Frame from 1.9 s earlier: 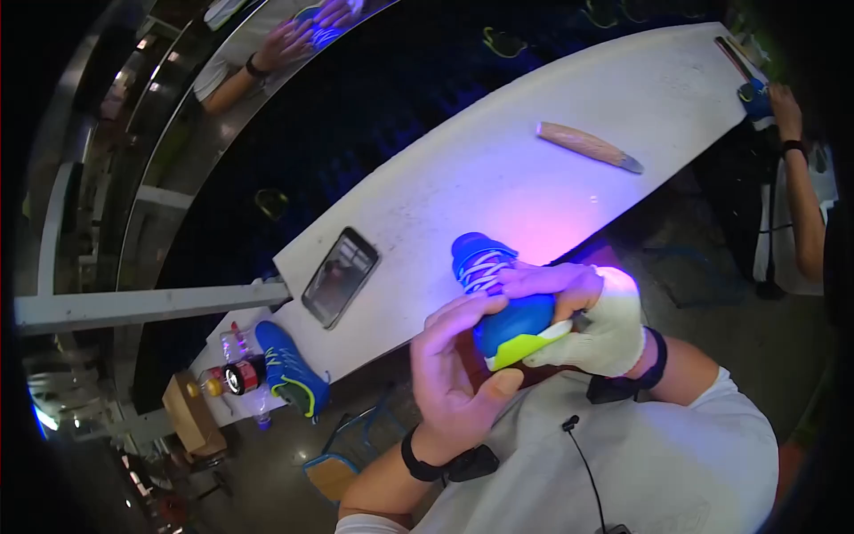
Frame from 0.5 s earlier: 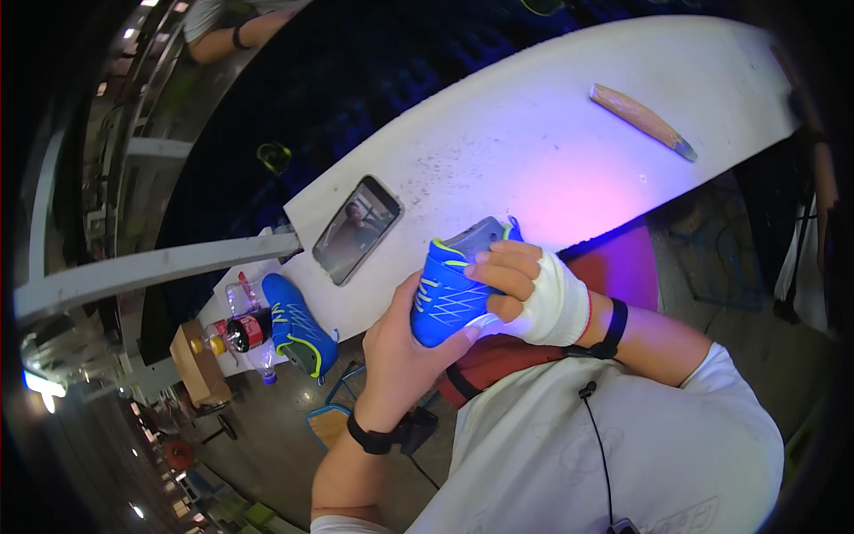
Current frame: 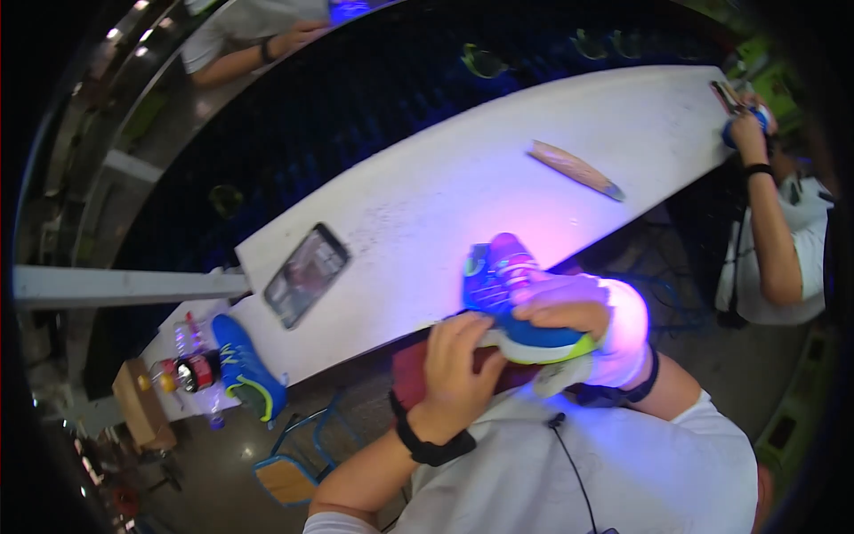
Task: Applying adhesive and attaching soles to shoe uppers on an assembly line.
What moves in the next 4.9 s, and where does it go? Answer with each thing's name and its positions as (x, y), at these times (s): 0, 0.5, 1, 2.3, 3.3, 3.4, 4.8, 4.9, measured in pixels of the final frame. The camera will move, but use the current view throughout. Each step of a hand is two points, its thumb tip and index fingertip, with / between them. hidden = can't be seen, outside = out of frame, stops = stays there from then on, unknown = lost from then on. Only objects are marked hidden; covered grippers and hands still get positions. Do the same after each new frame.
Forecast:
blue sneaker with white and lime sole: (518, 307) (529, 300) (541, 270) (527, 249) hidden hidden hidden hidden
white and lime sole: hidden hidden hidden hidden outside outside (497, 177) (496, 179)
left hand: (500, 352)/(486, 317) (542, 345)/(511, 333) (496, 315)/(479, 261) (526, 298)/(475, 233) unknown
right hand: (531, 396)/(529, 318) (534, 389)/(538, 325) (604, 270)/(595, 245) (546, 182)/(481, 177) (505, 207)/(509, 189) (498, 209)/(505, 193) (514, 216)/(514, 199) (514, 218)/(512, 200)

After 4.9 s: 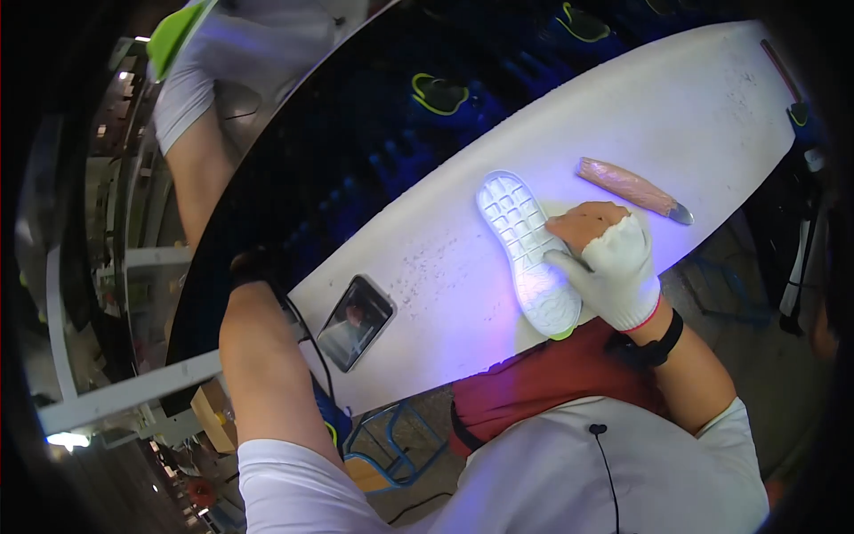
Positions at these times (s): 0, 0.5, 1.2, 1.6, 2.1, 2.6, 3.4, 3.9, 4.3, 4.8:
blue shoe upper: hidden hidden (481, 315) (503, 398) (527, 381) (513, 389) (466, 386) (455, 376) (559, 352) (558, 359)
white and lime sole: (527, 254) (533, 270) (538, 467) (566, 503) (551, 417) (537, 429) (467, 431) (473, 412) (544, 467) (553, 457)
left hand: (264, 222)/(255, 214) (267, 214)/(255, 210) (526, 388)/(553, 370) (529, 383)/(497, 352) (518, 435)/(500, 421) (518, 468)/(479, 441) (481, 458)/(445, 429) (473, 417)/(422, 365) (538, 411)/(542, 373) (567, 396)/(535, 392)
right hand: (563, 250)/(560, 230) (574, 245)/(558, 234) (615, 322)/(617, 299) (651, 311)/(647, 272) (555, 431)/(576, 403) (534, 456)/(567, 432) (503, 411)/(520, 389) (487, 394)/(494, 389) (566, 443)/(580, 390) (550, 461)/(554, 412)

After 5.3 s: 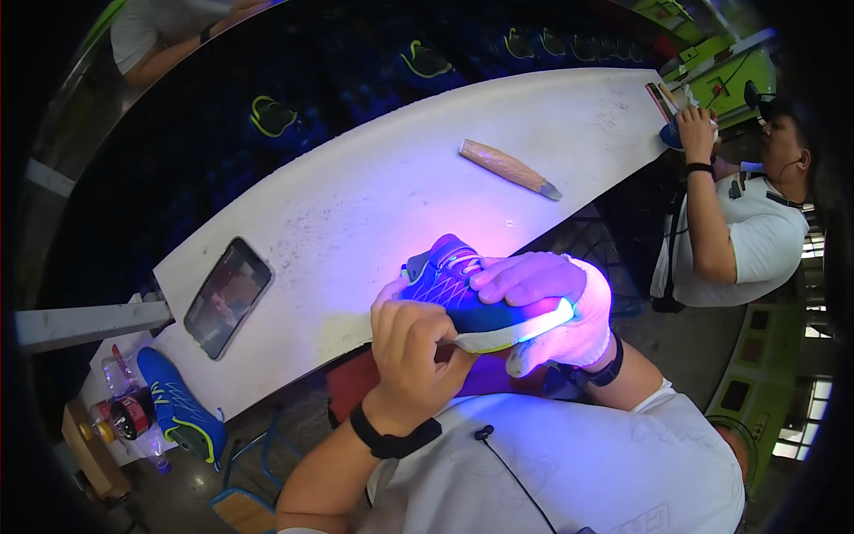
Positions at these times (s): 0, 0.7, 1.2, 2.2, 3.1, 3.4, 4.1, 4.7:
blue shoe upper: (460, 288) (482, 270) (421, 302) (461, 263) hidden hidden hidden hidden
white and lime sole: (514, 331) (514, 307) (486, 284) (472, 243) hidden hidden hidden hidden
left hand: (479, 335)/(451, 332) (490, 324)/(477, 300) (450, 339)/(423, 243) (464, 306)/(408, 215) unknown
right hand: (505, 375)/(503, 295) (518, 323)/(526, 270) (530, 320)/(436, 210) (490, 191)/(422, 194) (457, 200)/(472, 155) (440, 211)/(452, 186) (445, 206)/(455, 196) (491, 183)/(486, 167)

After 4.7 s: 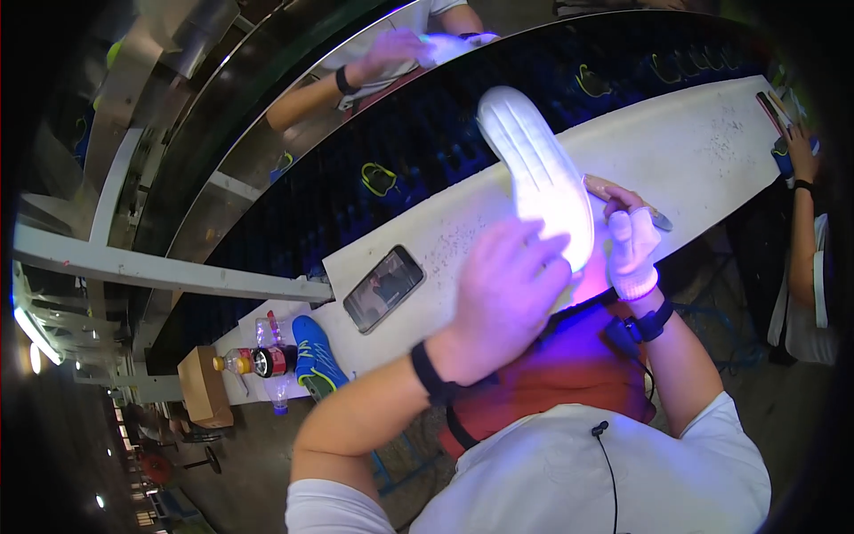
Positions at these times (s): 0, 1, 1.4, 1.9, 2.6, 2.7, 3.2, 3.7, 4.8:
blue shoe upper: (382, 183) (491, 273) (521, 222) (531, 291) (534, 312) (535, 312) (519, 313) (481, 328) (519, 309)
white and lime sole: (538, 180) (562, 236) (599, 235) (626, 279) (551, 355) (551, 358) (540, 358) (477, 374) (522, 359)
left hand: (552, 267)/(553, 248) (468, 260)/(482, 264) (529, 242)/(507, 227) (553, 303)/(527, 281) (534, 369)/(504, 359) (538, 372)/(506, 362) (533, 371)/(529, 320) (496, 410)/(463, 345) (509, 379)/(496, 311)
right hand: (607, 212)/(605, 197) (579, 270)/(584, 241) (632, 273)/(638, 254) (643, 292)/(647, 267) (553, 369)/(573, 346) (551, 376)/(574, 349) (537, 376)/(570, 345) (513, 363)/(515, 338) (537, 350)/(563, 302)

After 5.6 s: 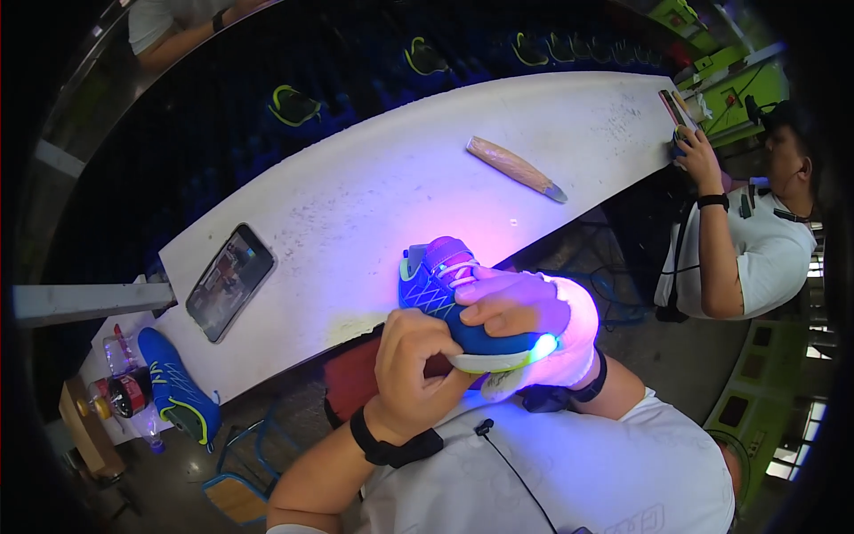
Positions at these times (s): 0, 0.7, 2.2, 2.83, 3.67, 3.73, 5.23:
blue shoe upper: (460, 302) (371, 280) (443, 313) hidden hidden hidden hidden
white and lime sole: (504, 358) (454, 274) (486, 328) hidden hidden hidden hidden
blue shoe upper: (295, 108) (295, 108) (295, 108) (295, 108) (295, 108) (295, 108) (262, 129)
left hand: (486, 358)/(455, 350) (414, 326)/(404, 230) (435, 348)/(438, 271) unknown
right hand: (476, 394)/(481, 335) (523, 219)/(483, 233) (501, 357)/(459, 251) (470, 200)/(479, 180) (469, 193)/(478, 185) (469, 190)/(479, 182) (463, 191)/(458, 183)

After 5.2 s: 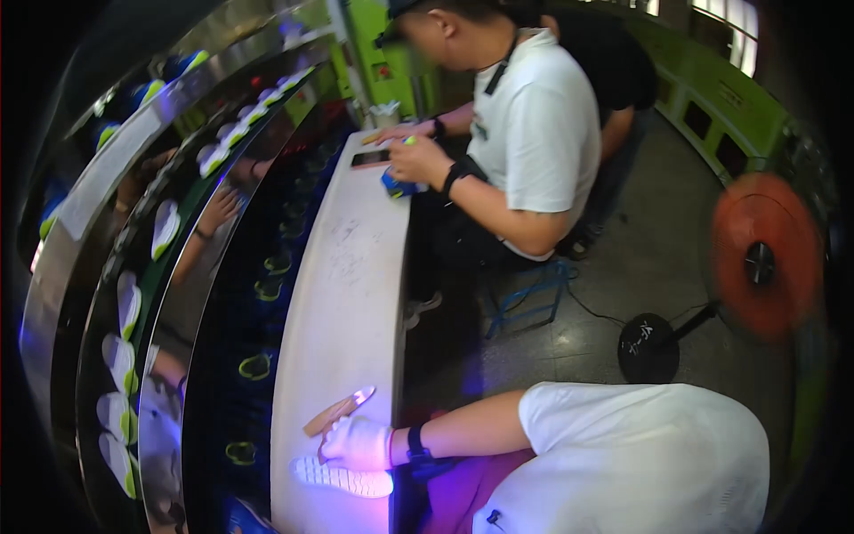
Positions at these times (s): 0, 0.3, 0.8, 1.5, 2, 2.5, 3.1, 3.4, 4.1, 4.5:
blue shoe upper: (248, 518) outside (348, 505) outside outside outside outside (392, 527) (398, 496) (343, 517)
white and lime sole: (343, 477) (335, 490) (366, 476) outside outside outside outside outside (415, 510) (376, 511)
left hand: (250, 522)/(243, 513) outside (346, 524)/(316, 522) outside outside outside outside outside (419, 515)/(393, 530) outside
right hand: (336, 461)/(332, 456) (384, 503)/(359, 493) (366, 479)/(360, 463) outside outside outside outside outside (415, 528)/(389, 510) (360, 471)/(364, 466)

